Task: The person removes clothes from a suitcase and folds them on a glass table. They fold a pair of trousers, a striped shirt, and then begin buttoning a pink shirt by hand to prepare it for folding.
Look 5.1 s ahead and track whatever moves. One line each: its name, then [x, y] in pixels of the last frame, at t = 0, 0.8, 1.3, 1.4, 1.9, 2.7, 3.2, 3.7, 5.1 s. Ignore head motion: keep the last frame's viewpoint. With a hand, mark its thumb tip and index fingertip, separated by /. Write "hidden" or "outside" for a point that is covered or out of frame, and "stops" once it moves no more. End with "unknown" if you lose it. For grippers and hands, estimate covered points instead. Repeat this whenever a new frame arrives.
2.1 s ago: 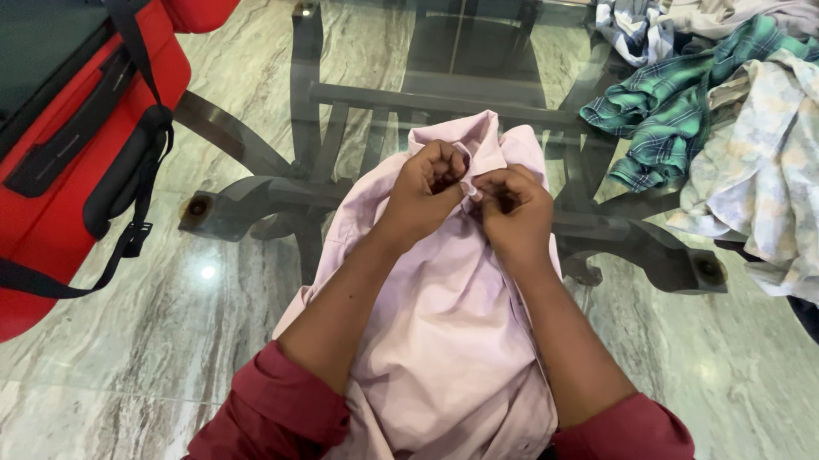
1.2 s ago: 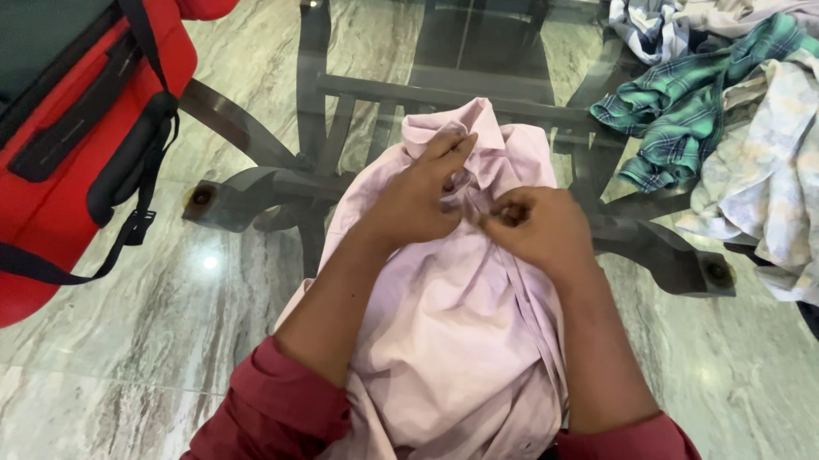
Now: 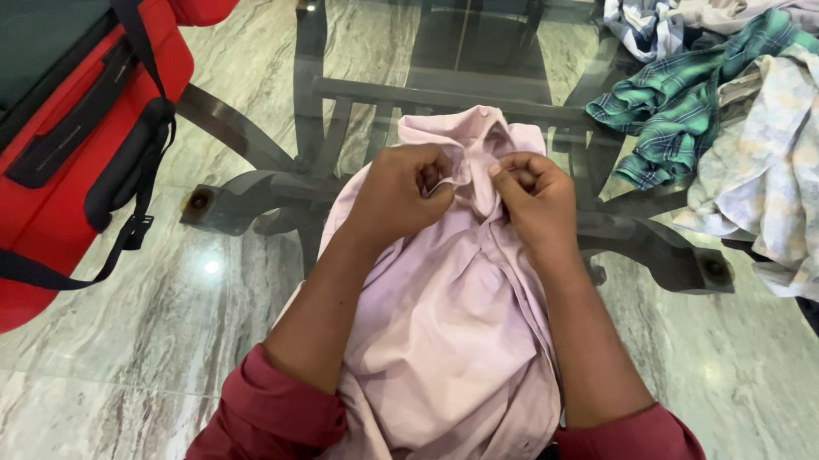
left hand: [446, 188]/[445, 174] [471, 210]/[463, 198] [470, 197]/[460, 192] [467, 183]/[463, 178] [470, 183]/[470, 172] [475, 177]/[480, 176] [474, 186]/[463, 173] [476, 186]/[463, 165] [437, 206]/[436, 198]
right hand: [496, 173]/[498, 171] [505, 189]/[492, 162] [480, 185]/[485, 180] [497, 174]/[501, 171] [492, 185]/[496, 167] [486, 192]/[481, 175] [481, 193]/[480, 182] [481, 195]/[484, 182] [477, 203]/[483, 192]

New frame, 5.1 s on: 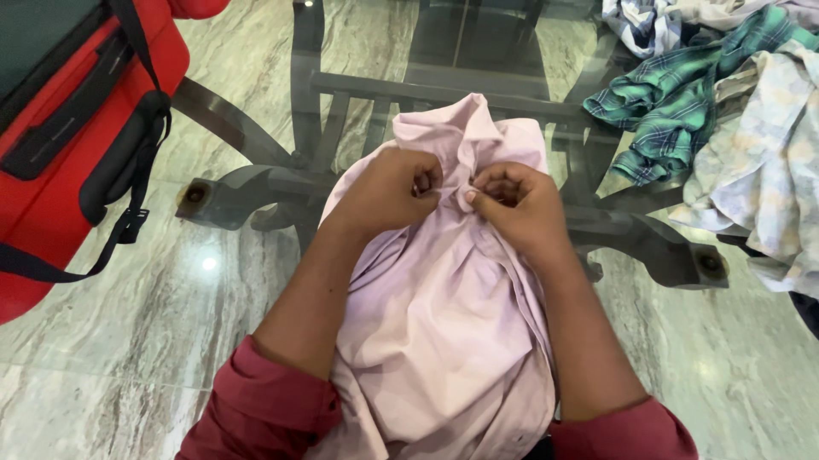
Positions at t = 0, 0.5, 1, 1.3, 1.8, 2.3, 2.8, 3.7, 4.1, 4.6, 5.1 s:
pink shirt: [443, 287] [433, 261] [454, 209] [457, 234] [463, 237] [457, 230] [458, 234] stops
left hand: [430, 200]/[429, 191] [433, 169]/[434, 160] [437, 113]/[437, 101] [445, 122]/[451, 111] [461, 141]/[459, 126] [463, 148]/[464, 129] [462, 145]/[465, 133] [467, 141]/[467, 135] [465, 144]/[459, 131] [469, 144]/[462, 127] [470, 146]/[466, 133]
right hand: [470, 197]/[476, 187] [465, 168]/[460, 164] [479, 84]/[473, 78] [497, 139]/[493, 124] [490, 145]/[499, 130] [489, 144]/[488, 132] [475, 146]/[485, 124] [478, 150]/[482, 126] [479, 155]/[474, 144] stops

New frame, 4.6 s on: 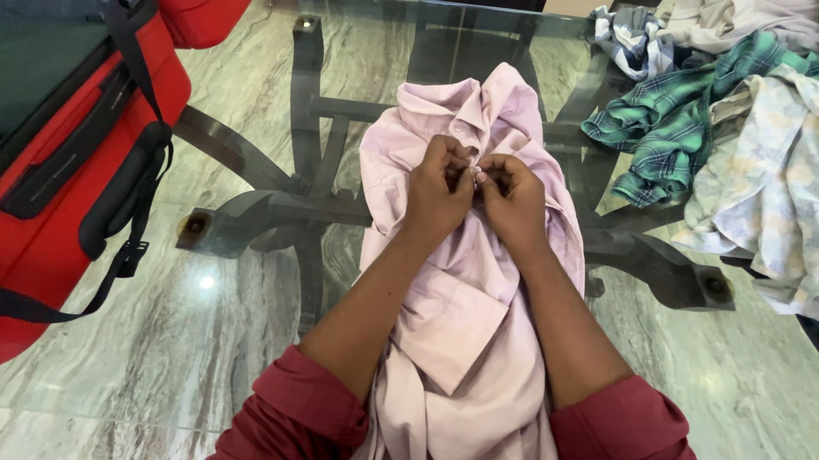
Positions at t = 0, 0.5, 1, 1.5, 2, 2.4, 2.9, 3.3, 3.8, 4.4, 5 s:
left hand: [469, 171]/[463, 156] [470, 173]/[467, 161] [441, 171]/[451, 129] [459, 171]/[455, 161] [468, 187]/[465, 181] [462, 198]/[457, 187] [469, 199]/[465, 188] [474, 191]/[471, 184] [467, 189]/[470, 182] [473, 193]/[463, 193] [475, 198]/[470, 178]
right hand: [479, 175]/[479, 165] [480, 177]/[479, 169] [510, 167]/[514, 152] [498, 183]/[499, 168] [473, 182]/[475, 175] [498, 184]/[504, 173] [484, 190]/[493, 176] [481, 190]/[491, 171] [490, 196]/[485, 177] [485, 201]/[482, 190] [489, 197]/[484, 188]

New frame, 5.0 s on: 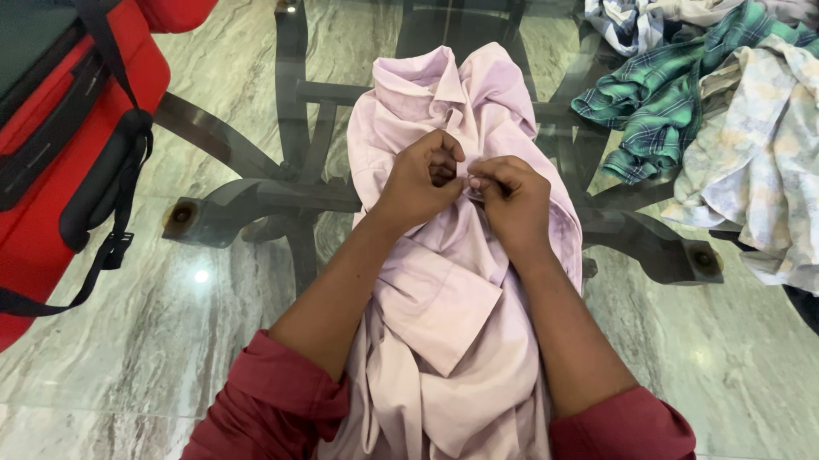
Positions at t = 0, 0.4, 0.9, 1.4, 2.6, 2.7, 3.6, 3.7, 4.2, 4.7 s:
pink shirt: [458, 256] [458, 253] [458, 255] [458, 253] [448, 255] [449, 255] [422, 281] [423, 284] [442, 275] [453, 267]
left hand: [464, 183]/[459, 162] [466, 188]/[458, 168] [470, 186]/[456, 156] [471, 190]/[455, 166] [439, 176]/[436, 109] [436, 174]/[429, 103] [374, 212]/[362, 206] [362, 198]/[356, 199] [442, 166]/[423, 173] [448, 196]/[442, 188]
right hand: [478, 181]/[473, 172] [477, 183]/[476, 175] [479, 182]/[486, 171] [482, 188]/[487, 180] [472, 204]/[486, 186] [475, 215]/[483, 188] [432, 253]/[436, 231] [432, 249]/[437, 222] [459, 200]/[472, 188] [480, 196]/[481, 185]

